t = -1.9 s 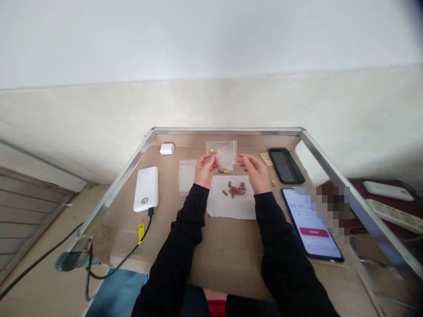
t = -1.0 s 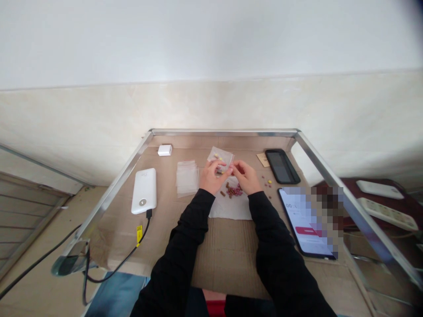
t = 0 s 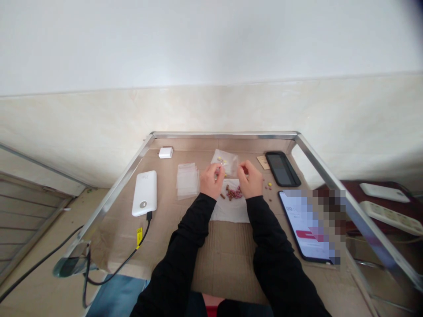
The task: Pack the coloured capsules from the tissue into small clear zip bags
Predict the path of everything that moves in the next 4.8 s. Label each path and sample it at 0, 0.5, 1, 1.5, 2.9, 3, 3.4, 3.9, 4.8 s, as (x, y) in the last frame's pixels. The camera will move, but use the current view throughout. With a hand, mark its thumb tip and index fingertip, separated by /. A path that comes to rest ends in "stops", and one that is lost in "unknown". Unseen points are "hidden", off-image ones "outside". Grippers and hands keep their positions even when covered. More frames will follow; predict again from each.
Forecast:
small clear zip bag: (225, 163) (224, 166) (222, 165) (227, 164) (226, 180) (228, 182) (228, 179) (208, 167) (213, 169)
left hand: (222, 168)/(224, 169) (217, 164)/(210, 162) (215, 163)/(207, 161) (217, 161)/(215, 160) (224, 172)/(219, 165) (226, 174)/(221, 166) (223, 174)/(220, 165) (199, 164)/(197, 159) (206, 166)/(203, 160)
right hand: (240, 168)/(238, 171) (235, 169)/(236, 175) (236, 166)/(235, 170) (237, 162)/(228, 161) (234, 164)/(240, 176) (238, 162)/(242, 174) (244, 160)/(244, 172) (218, 180)/(226, 189) (229, 168)/(222, 173)

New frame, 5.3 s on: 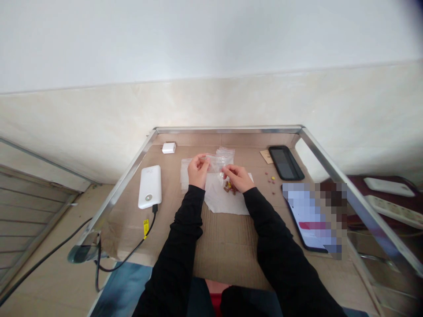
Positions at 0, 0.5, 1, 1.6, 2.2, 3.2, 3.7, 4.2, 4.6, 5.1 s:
small clear zip bag: (215, 166) (189, 169) (191, 169) (193, 169) (194, 167) (192, 171) stops
small clear zip bag: (226, 156) (226, 156) (226, 156) (226, 156) (226, 156) (223, 156) (225, 155) (229, 160) (226, 160) (220, 166)
left hand: (209, 158)/(207, 156) (182, 161)/(176, 156) (205, 168)/(192, 157) (206, 168)/(201, 158) (207, 164)/(198, 149) (226, 174)/(224, 160) (226, 170)/(222, 160) (223, 166)/(218, 156) (221, 166)/(211, 156) (224, 167)/(222, 167)
right hand: (223, 168)/(224, 176) (226, 172)/(225, 168) (226, 173)/(227, 168) (228, 173)/(228, 168) (227, 173)/(227, 166) (226, 169)/(225, 158) (221, 174)/(219, 158) (243, 158)/(239, 157) (236, 162)/(234, 163) (223, 171)/(219, 166)

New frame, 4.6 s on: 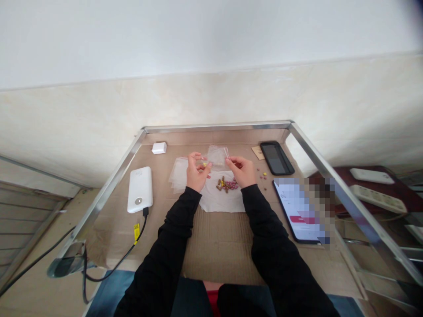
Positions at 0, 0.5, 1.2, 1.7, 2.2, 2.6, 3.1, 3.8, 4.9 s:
small clear zip bag: (215, 158) (210, 165) (211, 167) (215, 161) (216, 158) (218, 157) (229, 154) (218, 161) (200, 154)
left hand: (212, 164)/(202, 155) (215, 165)/(213, 166) (215, 168)/(215, 171) (215, 165)/(212, 161) (212, 165)/(208, 156) (212, 165)/(208, 156) (208, 161)/(204, 149) (211, 163)/(213, 166) (192, 155)/(192, 158)
right hand: (227, 160)/(225, 160) (214, 170)/(211, 165) (218, 169)/(216, 171) (228, 160)/(225, 162) (226, 160)/(228, 159) (228, 157)/(225, 163) (239, 151)/(230, 153) (228, 154)/(226, 167) (218, 180)/(223, 181)

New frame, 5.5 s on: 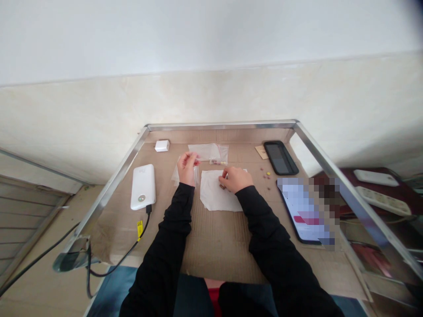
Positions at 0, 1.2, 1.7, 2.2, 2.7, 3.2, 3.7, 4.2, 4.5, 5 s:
small clear zip bag: (204, 152) (194, 153) (194, 154) (194, 154) (198, 154) (197, 152) (220, 158) (189, 165) (187, 170) (187, 169)
left hand: (196, 154)/(196, 157) (194, 153)/(194, 157) (194, 153)/(195, 157) (194, 153)/(194, 157) (195, 153)/(194, 157) (195, 153)/(192, 154) (220, 168)/(216, 159) (183, 155)/(179, 148) (177, 160)/(176, 151) (199, 161)/(183, 145)
right hand: (223, 178)/(225, 178) (220, 164)/(217, 175) (215, 178)/(211, 175) (216, 176)/(213, 172) (227, 168)/(226, 169) (224, 169)/(224, 171) (226, 161)/(227, 164) (220, 167)/(220, 163) (217, 172)/(218, 164) (217, 173)/(218, 168)

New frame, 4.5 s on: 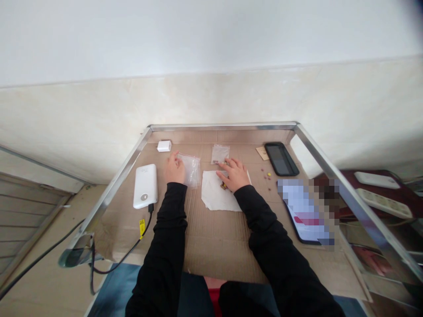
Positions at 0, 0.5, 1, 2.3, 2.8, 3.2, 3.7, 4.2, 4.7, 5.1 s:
small clear zip bag: (221, 154) (221, 154) (221, 154) (235, 160) (236, 160) (235, 165) (230, 162) (212, 164) (212, 163) (216, 160)
left hand: (179, 160)/(178, 152) (200, 162)/(185, 146) (201, 163)/(192, 154) (200, 170)/(189, 152) (206, 159)/(192, 143) (236, 182)/(236, 176) (228, 172)/(229, 170) (224, 167)/(219, 169) (222, 167)/(222, 166) (221, 168)/(220, 170)
right hand: (218, 173)/(219, 165) (218, 173)/(219, 168) (218, 172)/(221, 164) (241, 156)/(244, 152) (243, 156)/(246, 153) (239, 158)/(242, 154) (238, 157)/(241, 149) (221, 166)/(217, 164) (222, 166)/(218, 164) (223, 166)/(219, 168)

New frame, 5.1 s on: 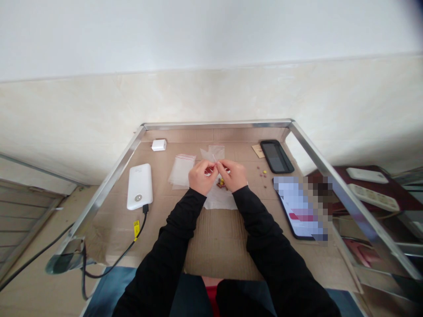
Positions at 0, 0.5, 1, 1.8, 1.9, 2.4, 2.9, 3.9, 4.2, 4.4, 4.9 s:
small clear zip bag: (211, 158) (217, 156) (221, 156) (221, 156) (221, 156) (219, 155) (223, 156) (230, 150) (221, 157) (218, 160) (224, 154)
left hand: (217, 166)/(216, 169) (212, 166)/(212, 169) (203, 155)/(205, 152) (210, 158)/(210, 156) (211, 158)/(213, 159) (209, 159)/(207, 159) (206, 156)/(210, 158) (206, 155)/(213, 158) (211, 159)/(213, 162) (210, 159)/(212, 162) (206, 156)/(212, 162)
right hand: (219, 164)/(215, 166) (228, 159)/(225, 160) (234, 154)/(230, 160) (235, 153)/(232, 158) (234, 153)/(231, 157) (235, 151)/(230, 154) (233, 152)/(225, 156) (240, 148)/(233, 155) (234, 151)/(226, 159) (231, 151)/(225, 162) (236, 150)/(228, 156)

